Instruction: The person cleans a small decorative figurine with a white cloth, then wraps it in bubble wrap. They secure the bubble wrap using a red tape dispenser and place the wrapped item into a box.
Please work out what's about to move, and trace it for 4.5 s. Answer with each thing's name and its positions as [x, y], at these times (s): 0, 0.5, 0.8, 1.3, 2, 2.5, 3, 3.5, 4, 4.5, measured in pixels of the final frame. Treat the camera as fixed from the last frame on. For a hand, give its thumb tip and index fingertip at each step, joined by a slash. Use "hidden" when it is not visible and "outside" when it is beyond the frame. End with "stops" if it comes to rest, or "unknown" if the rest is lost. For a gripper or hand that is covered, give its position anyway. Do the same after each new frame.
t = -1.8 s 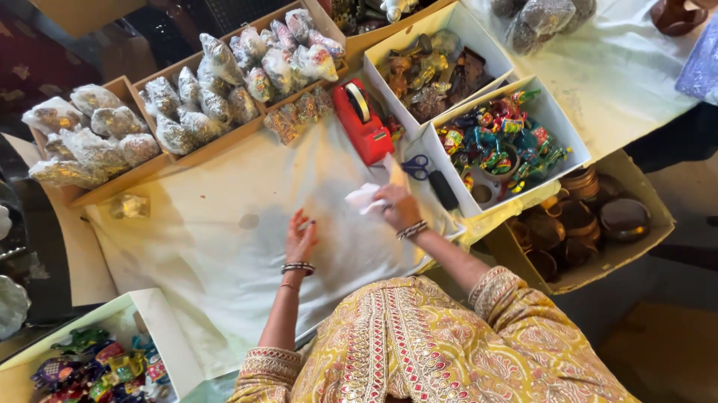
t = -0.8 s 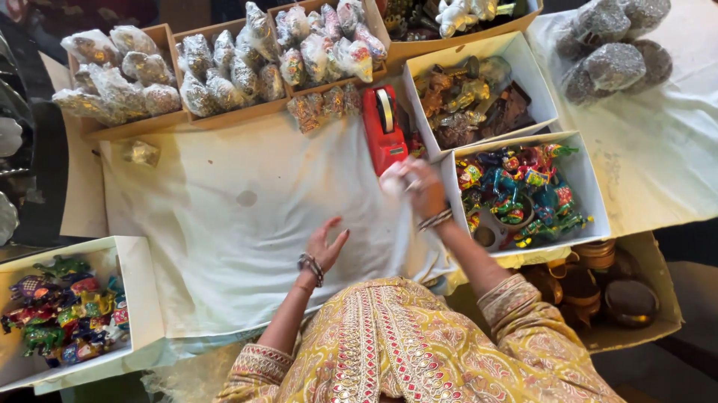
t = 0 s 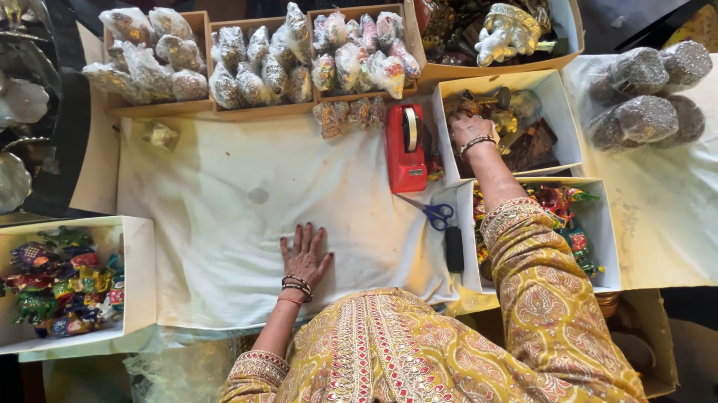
small white cleaning cloth: [471, 125] [477, 119] [439, 176] [366, 224] [336, 227] [328, 229] [321, 223] [332, 226] [328, 210] [343, 224]
copper figurine on square base: [466, 109] [472, 105] [425, 153] [331, 232] [309, 239] [308, 245] [305, 246] [312, 247] [320, 256] [314, 246]
left hand: [331, 255]/[321, 229] [331, 254]/[321, 228] [333, 255]/[321, 228] [334, 257]/[317, 227] [319, 259]/[304, 231] [322, 256]/[306, 231] [318, 256]/[307, 232] [320, 261]/[310, 234] [327, 267]/[315, 241] [319, 261]/[309, 234]
right hand: [460, 133]/[455, 125] [480, 118]/[477, 100] [454, 159]/[452, 157] [365, 227]/[372, 207] [345, 232]/[339, 219] [332, 227]/[332, 214] [322, 228]/[330, 206] [339, 232]/[336, 218] [334, 218]/[332, 205] [351, 239]/[343, 221]

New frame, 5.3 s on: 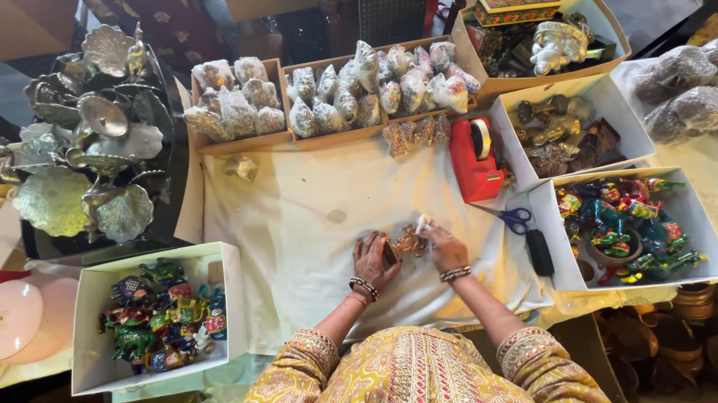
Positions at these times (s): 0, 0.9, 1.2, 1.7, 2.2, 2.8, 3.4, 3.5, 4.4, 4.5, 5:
small white cleaning cloth: [423, 226] [447, 239] [448, 235] [437, 228] [402, 219] [392, 224] [392, 232] [401, 233] [435, 221] [436, 224] [413, 217]
copper figurine on square base: [403, 245] [401, 242] [394, 235] [391, 236] [392, 239] [384, 244] [386, 242] [386, 241] [394, 235] stops
left hand: [398, 264]/[387, 238] [400, 263]/[392, 236] [381, 231]/[386, 239] [390, 254]/[376, 230] stops
right hand: [432, 242]/[420, 232] [454, 251]/[450, 234] [457, 249]/[451, 232] [446, 238]/[435, 227] [411, 228]/[407, 221] [403, 235]/[399, 227] [400, 248]/[392, 238] [410, 242]/[406, 232] [439, 246]/[417, 229] [437, 257]/[419, 235] [412, 226]/[409, 217]

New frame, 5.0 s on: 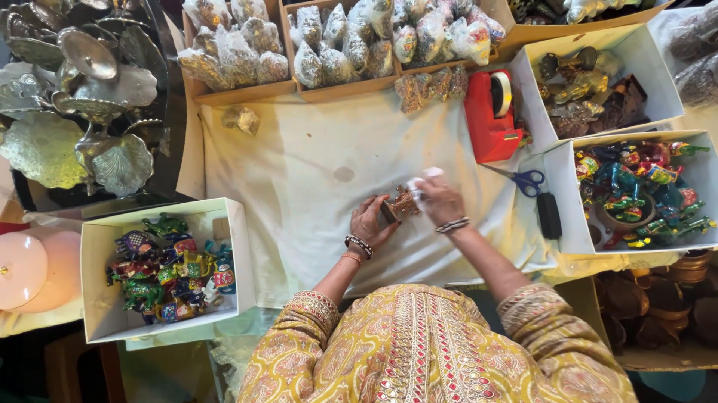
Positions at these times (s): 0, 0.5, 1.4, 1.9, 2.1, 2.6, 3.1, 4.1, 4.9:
small white cleaning cloth: [421, 185] [415, 191] [426, 186] [421, 187] [408, 202] [428, 185] [401, 188] [419, 198] [440, 197]
right hand: [419, 194]/[416, 184] [421, 198]/[412, 190] [428, 187]/[426, 182] [426, 187]/[417, 181] [417, 214]/[407, 207] [429, 192]/[427, 184] [406, 197]/[400, 192] [422, 205]/[417, 200] [443, 202]/[439, 189]

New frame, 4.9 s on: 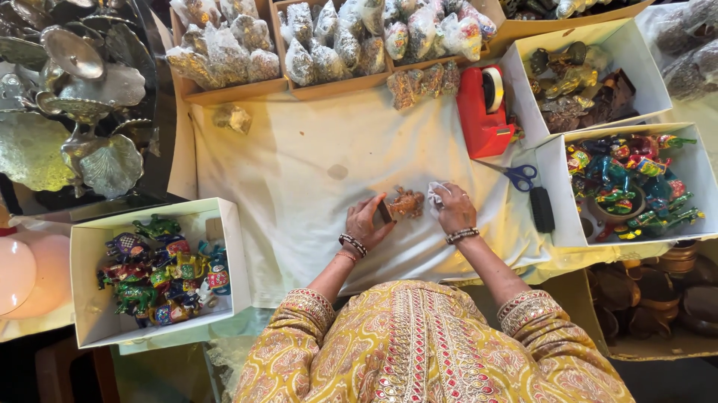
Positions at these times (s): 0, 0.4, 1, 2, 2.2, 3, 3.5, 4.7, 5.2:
small white cleaning cloth: [435, 195] [407, 197] [399, 204] [404, 208] [415, 214] [411, 196] [410, 203] [440, 204] [411, 188]
copper figurine on square base: [401, 206] [395, 211] [389, 211] [391, 211] [399, 206] [393, 212] [391, 210] [397, 205] [383, 206]
left hand: [392, 223]/[382, 193] [392, 228]/[386, 197] [391, 228]/[386, 196] [393, 226]/[386, 195] [392, 226]/[387, 197] [393, 227]/[386, 197] [394, 227]/[386, 197] [375, 204]/[378, 207] [386, 227]/[372, 198]
right hand: [438, 199]/[434, 186] [412, 201]/[406, 192] [402, 210]/[399, 200] [417, 212]/[411, 206] [421, 217]/[414, 213] [417, 205]/[410, 198] [421, 213]/[411, 206] [443, 212]/[440, 204] [414, 196]/[409, 186]

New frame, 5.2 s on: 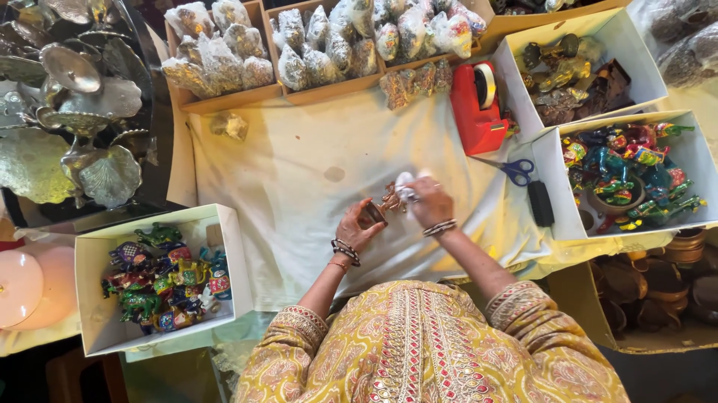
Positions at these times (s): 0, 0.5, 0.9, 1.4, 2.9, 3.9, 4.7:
small white cleaning cloth: [408, 187] [389, 194] [398, 192] [402, 196] [454, 216] stops
copper figurine on square base: [381, 206] [374, 215] [378, 214] [379, 214] [393, 215] [402, 188] [395, 205]
left hand: [385, 227]/[370, 198] [386, 224]/[371, 204] [386, 226]/[371, 206] [385, 227]/[372, 205] [404, 242]/[410, 225] [396, 204]/[383, 193] [384, 214]/[373, 211]
right hand: [412, 195]/[407, 186] [396, 203]/[388, 196] [405, 199]/[398, 192] [414, 202]/[403, 194] [461, 213]/[460, 203] [458, 211]/[455, 202] [456, 212]/[453, 202]

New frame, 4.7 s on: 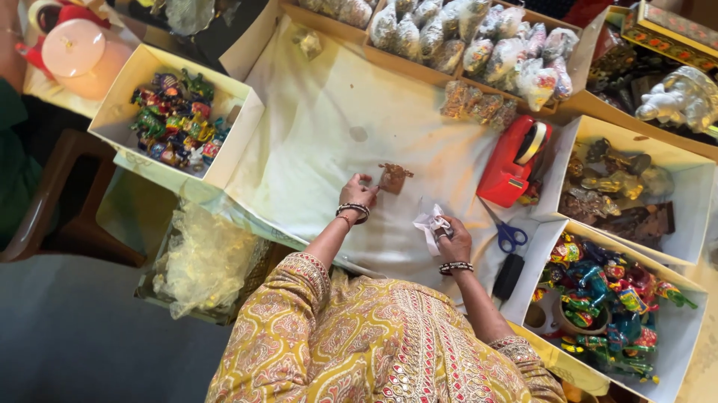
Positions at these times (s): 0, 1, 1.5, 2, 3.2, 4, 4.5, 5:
small white cleaning cloth: [430, 226] [434, 231] [457, 215] [423, 265] stops
sheet of bubble wrap: hidden hidden hidden hidden hidden [209, 276] [209, 299] [241, 263]
left hand: [377, 189]/[369, 181] [297, 227]/[296, 225] [214, 272]/[185, 269] [210, 258]/[213, 258] [260, 295]/[240, 274] [224, 292]/[217, 270] [222, 302]/[215, 297] [211, 312]/[204, 304]
right hand: [438, 227]/[440, 217] [451, 214]/[458, 211] [488, 199]/[499, 192] [325, 246]/[320, 240] [260, 257]/[265, 258] [245, 270]/[242, 277] [293, 247]/[275, 254] [305, 241]/[307, 223]

